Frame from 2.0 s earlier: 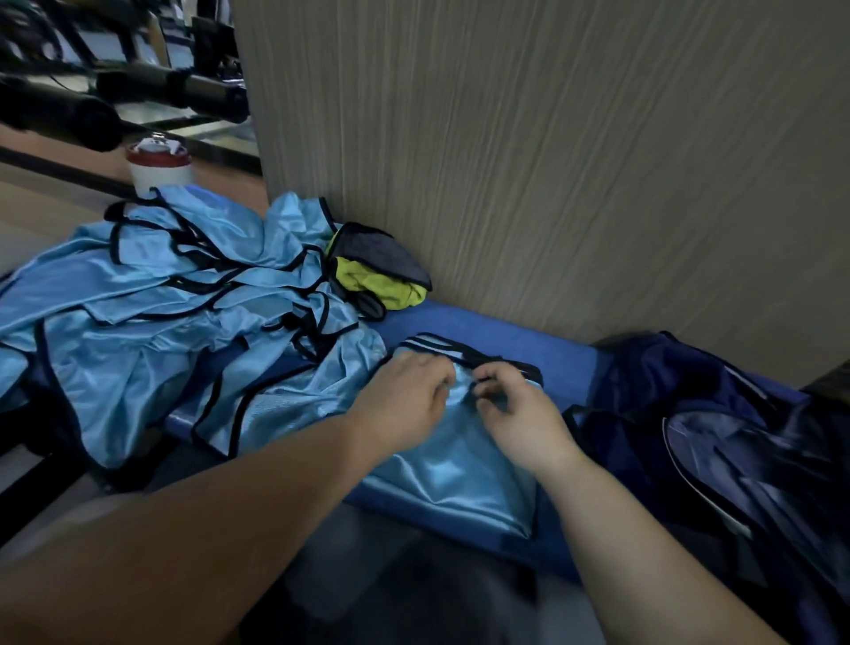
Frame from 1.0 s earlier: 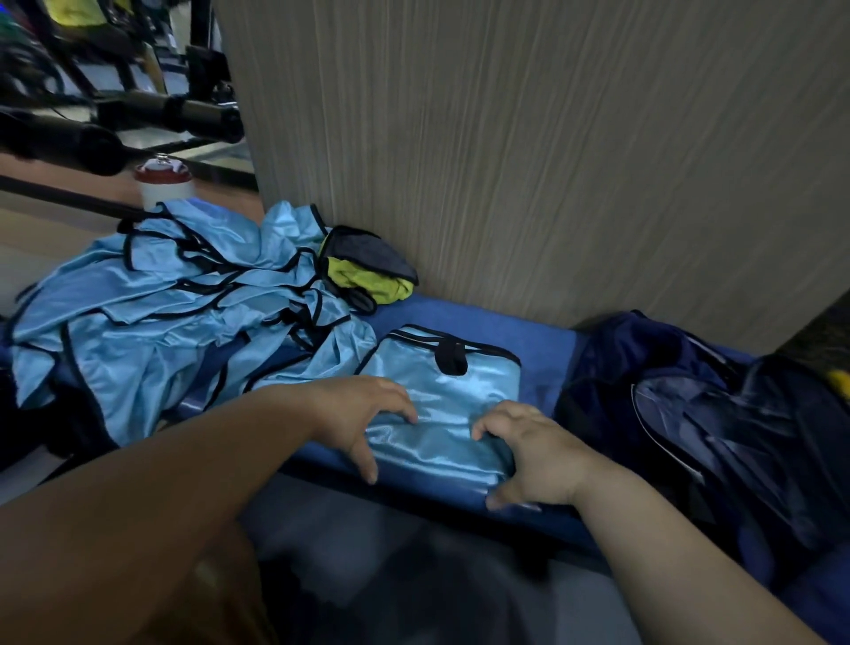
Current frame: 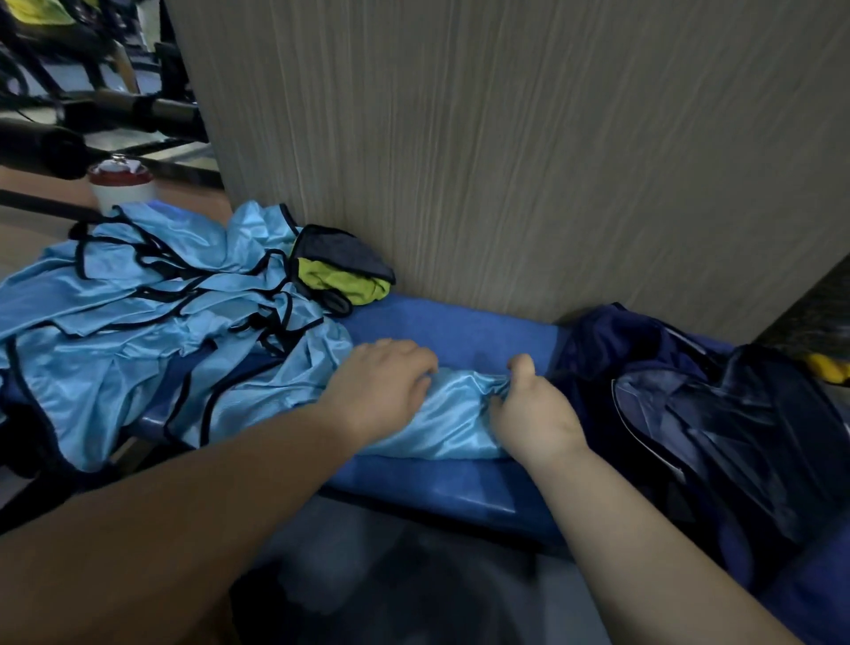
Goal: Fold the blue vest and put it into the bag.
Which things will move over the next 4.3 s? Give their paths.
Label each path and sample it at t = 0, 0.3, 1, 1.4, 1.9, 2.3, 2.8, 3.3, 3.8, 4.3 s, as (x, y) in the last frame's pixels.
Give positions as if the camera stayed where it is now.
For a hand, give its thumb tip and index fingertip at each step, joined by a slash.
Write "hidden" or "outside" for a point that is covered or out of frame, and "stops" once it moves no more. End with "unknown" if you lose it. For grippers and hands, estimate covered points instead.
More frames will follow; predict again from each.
light blue vest with black trim: (441, 415) (434, 428) (504, 391) (726, 384) (749, 415) (722, 438) (708, 402) (686, 438) (723, 414) (715, 420)
navy duffel bag: (711, 439) (711, 439) (711, 439) (711, 439) (695, 518) (716, 508) (728, 503) (714, 497) stops
left hand: (430, 373)/(430, 369) (430, 407)/(432, 376) (456, 319)/(450, 298) (639, 384)/(609, 379) (617, 392)/(598, 379) (604, 382)/(596, 385) (655, 353)/(637, 320) (629, 410)/(634, 376) (645, 390)/(637, 374) (625, 353)/(624, 360)
right hand: (508, 395)/(510, 372) (457, 406)/(446, 358) (507, 374)/(521, 371) (728, 362)/(751, 358) (748, 396)/(815, 349) (731, 444)/(768, 377) (656, 431)/(659, 390) (695, 424)/(677, 383) (654, 419)/(662, 378) (659, 427)/(666, 393)

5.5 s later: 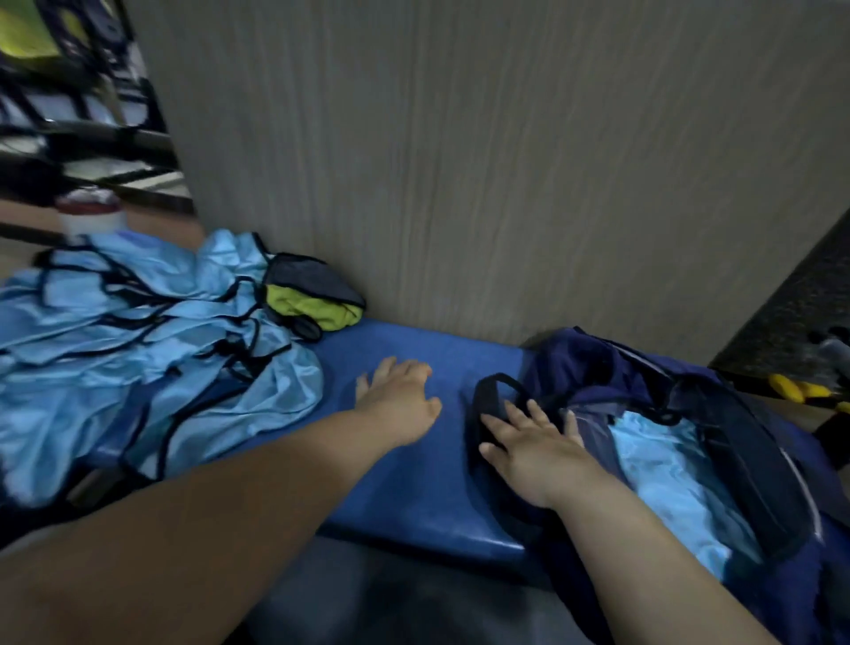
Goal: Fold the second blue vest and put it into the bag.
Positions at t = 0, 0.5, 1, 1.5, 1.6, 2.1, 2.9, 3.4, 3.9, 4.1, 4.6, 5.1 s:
light blue vest with black trim: (153, 313) (153, 313) (153, 313) (153, 302) (157, 296) (151, 284) (296, 324) (378, 426) (380, 429) (405, 446) (420, 434) (424, 435)
left hand: (433, 391)/(425, 362) (226, 361)/(209, 322) (167, 298)/(162, 257) (166, 268)/(171, 286) (177, 268)/(187, 286) (134, 284)/(127, 268) (202, 336)/(194, 331) (396, 389)/(388, 365) (489, 387)/(471, 370) (487, 431)/(480, 393) (461, 388)/(453, 377) (419, 309)/(401, 320)
right hand: (482, 439)/(484, 408) (409, 421)/(441, 385) (193, 400)/(194, 352) (188, 331)/(203, 313) (192, 319)/(214, 283) (239, 287)/(237, 299) (490, 257)/(488, 265) (547, 326)/(548, 351) (500, 439)/(509, 375) (531, 421)/(528, 389) (581, 406)/(588, 384) (617, 396)/(609, 396)

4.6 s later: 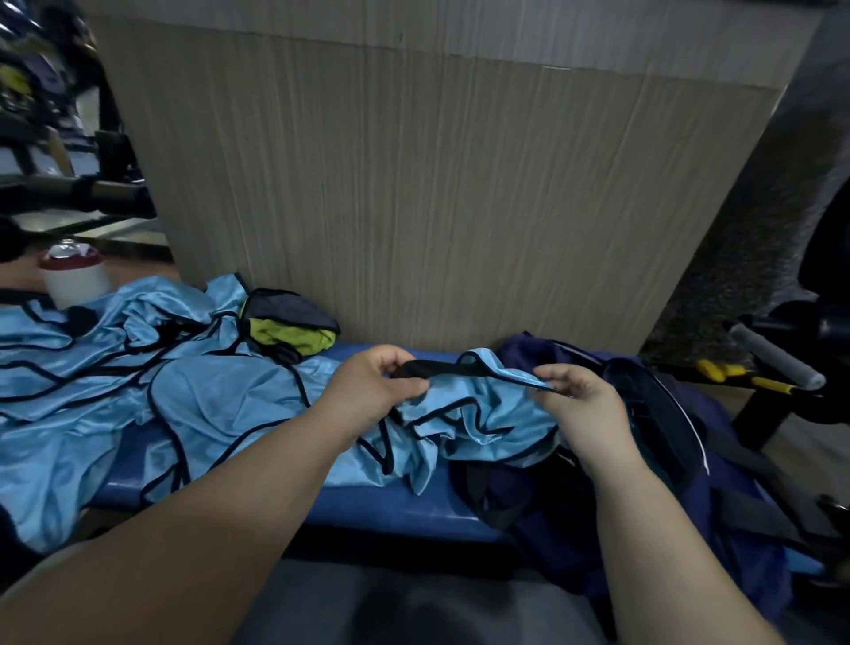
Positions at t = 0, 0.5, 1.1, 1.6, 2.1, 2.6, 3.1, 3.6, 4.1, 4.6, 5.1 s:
light blue vest with black trim: (398, 426) (402, 426) (387, 447) (415, 450) (399, 409) (392, 435) (388, 453) (385, 455) (400, 467) (424, 479) (429, 492)
left hand: (430, 384)/(422, 376) (389, 323)/(376, 333) (495, 444)/(471, 435) (455, 358)/(453, 365) (378, 297)/(386, 298) (367, 322)/(348, 306) (339, 360)/(350, 365) (335, 387)/(362, 379) (435, 412)/(415, 388) (481, 409)/(431, 378) (487, 412)/(476, 401)
right hand: (528, 391)/(531, 372) (555, 379)/(548, 380) (522, 378)/(514, 369) (495, 380)/(500, 355) (498, 380)/(491, 385) (478, 404)/(526, 361) (424, 460)/(424, 429) (557, 365)/(535, 360) (493, 398)/(502, 373) (504, 394)/(514, 386) (503, 385)/(520, 377)

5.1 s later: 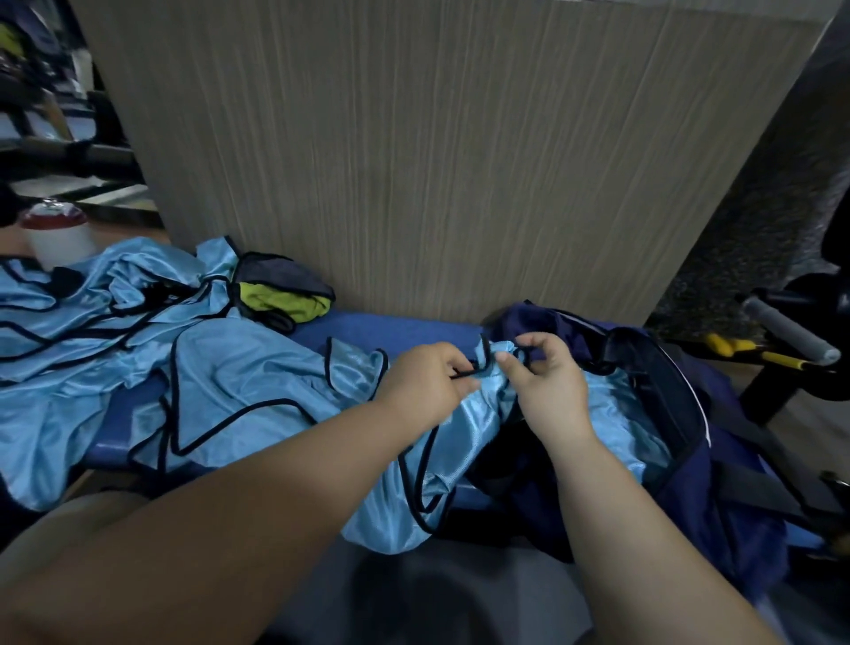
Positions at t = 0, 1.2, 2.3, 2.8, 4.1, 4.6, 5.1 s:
light blue vest with black trim: (418, 459) (395, 433) (402, 434) (416, 434) (424, 398) (430, 400) (476, 419)
left hand: (480, 379)/(470, 368) (376, 368)/(393, 355) (417, 360)/(463, 310) (425, 366)/(475, 310) (364, 108)/(398, 88) (332, 12)/outside outside
right hand: (498, 353)/(516, 344) (532, 370)/(504, 354) (463, 359)/(469, 358) (473, 351)/(472, 367) (495, 114)/(509, 154) outside outside

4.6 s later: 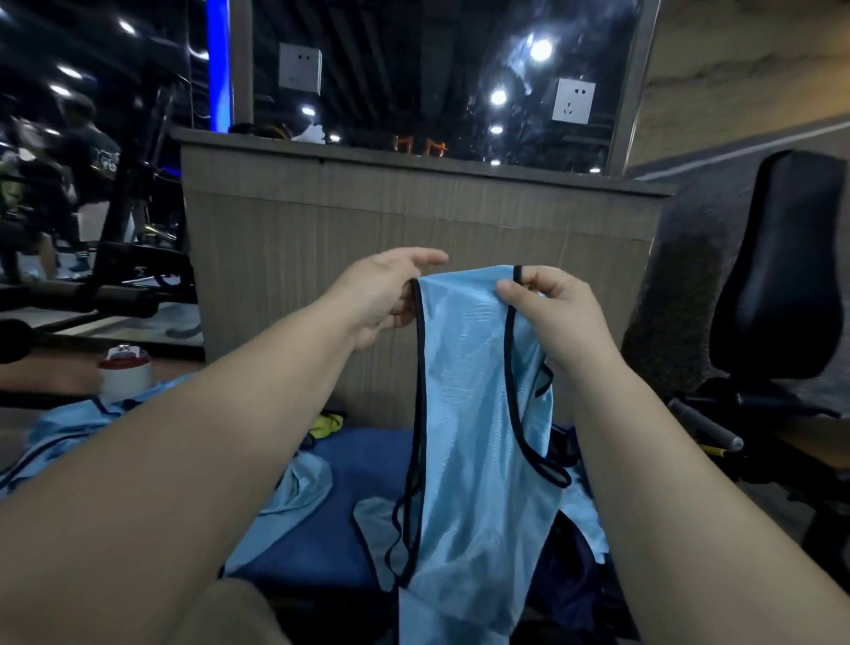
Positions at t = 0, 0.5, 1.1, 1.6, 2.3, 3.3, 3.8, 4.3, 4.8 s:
light blue vest with black trim: (471, 465) (502, 468) (501, 501) (450, 513) (417, 495) (418, 494) (407, 488) (416, 487) (421, 486)
left hand: (415, 276)/(447, 262) (455, 266)/(444, 267) (444, 296)/(477, 293) (388, 320)/(377, 322) (316, 284)/(304, 299) (315, 325)/(298, 323) (357, 302)/(349, 310) (445, 315)/(438, 317) (461, 307)/(460, 308)
right hand: (494, 280)/(495, 281) (520, 251)/(518, 251) (552, 294)/(560, 304) (569, 362)/(574, 342) (545, 332)/(568, 341) (552, 325)/(549, 325) (517, 314)/(507, 302) (460, 321)/(441, 313) (446, 322)/(451, 310)

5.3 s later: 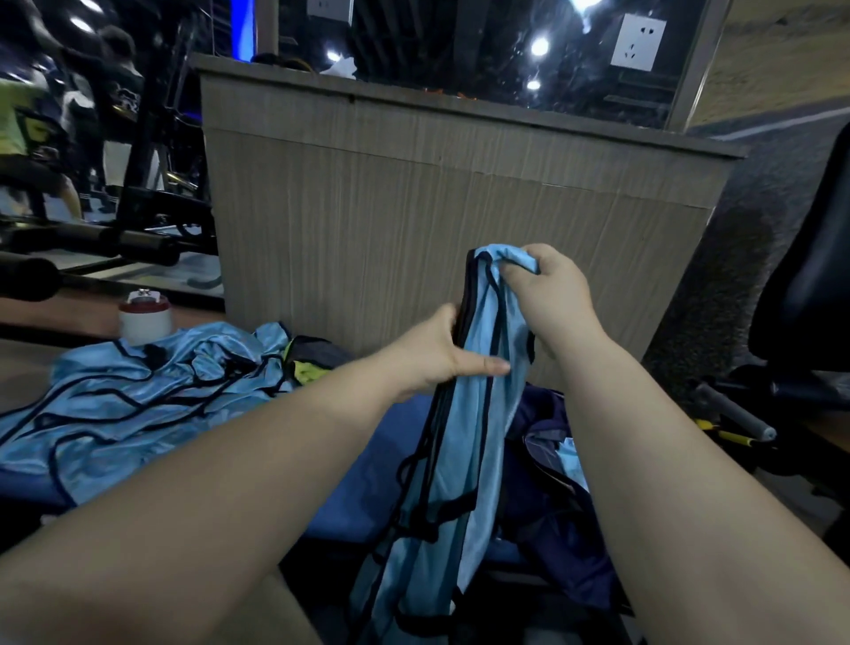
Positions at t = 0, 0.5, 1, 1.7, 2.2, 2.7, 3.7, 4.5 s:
light blue vest with black trim: (454, 452) (482, 444) (478, 447) (427, 491) (462, 454) (430, 414) (417, 432) (402, 441)
left hand: (515, 368)/(480, 319) (481, 419)/(469, 382) (444, 424)/(456, 402) (476, 379)/(491, 364) (459, 429)/(470, 395) (386, 425)/(382, 420) (309, 375)/(317, 363) (286, 401)/(310, 388)
right hand: (504, 261)/(501, 269) (492, 249)/(501, 263) (474, 270)/(490, 287) (431, 357)/(433, 333) (466, 345)/(479, 352) (497, 294)/(513, 310) (511, 390)/(515, 388) (443, 452)/(449, 428)

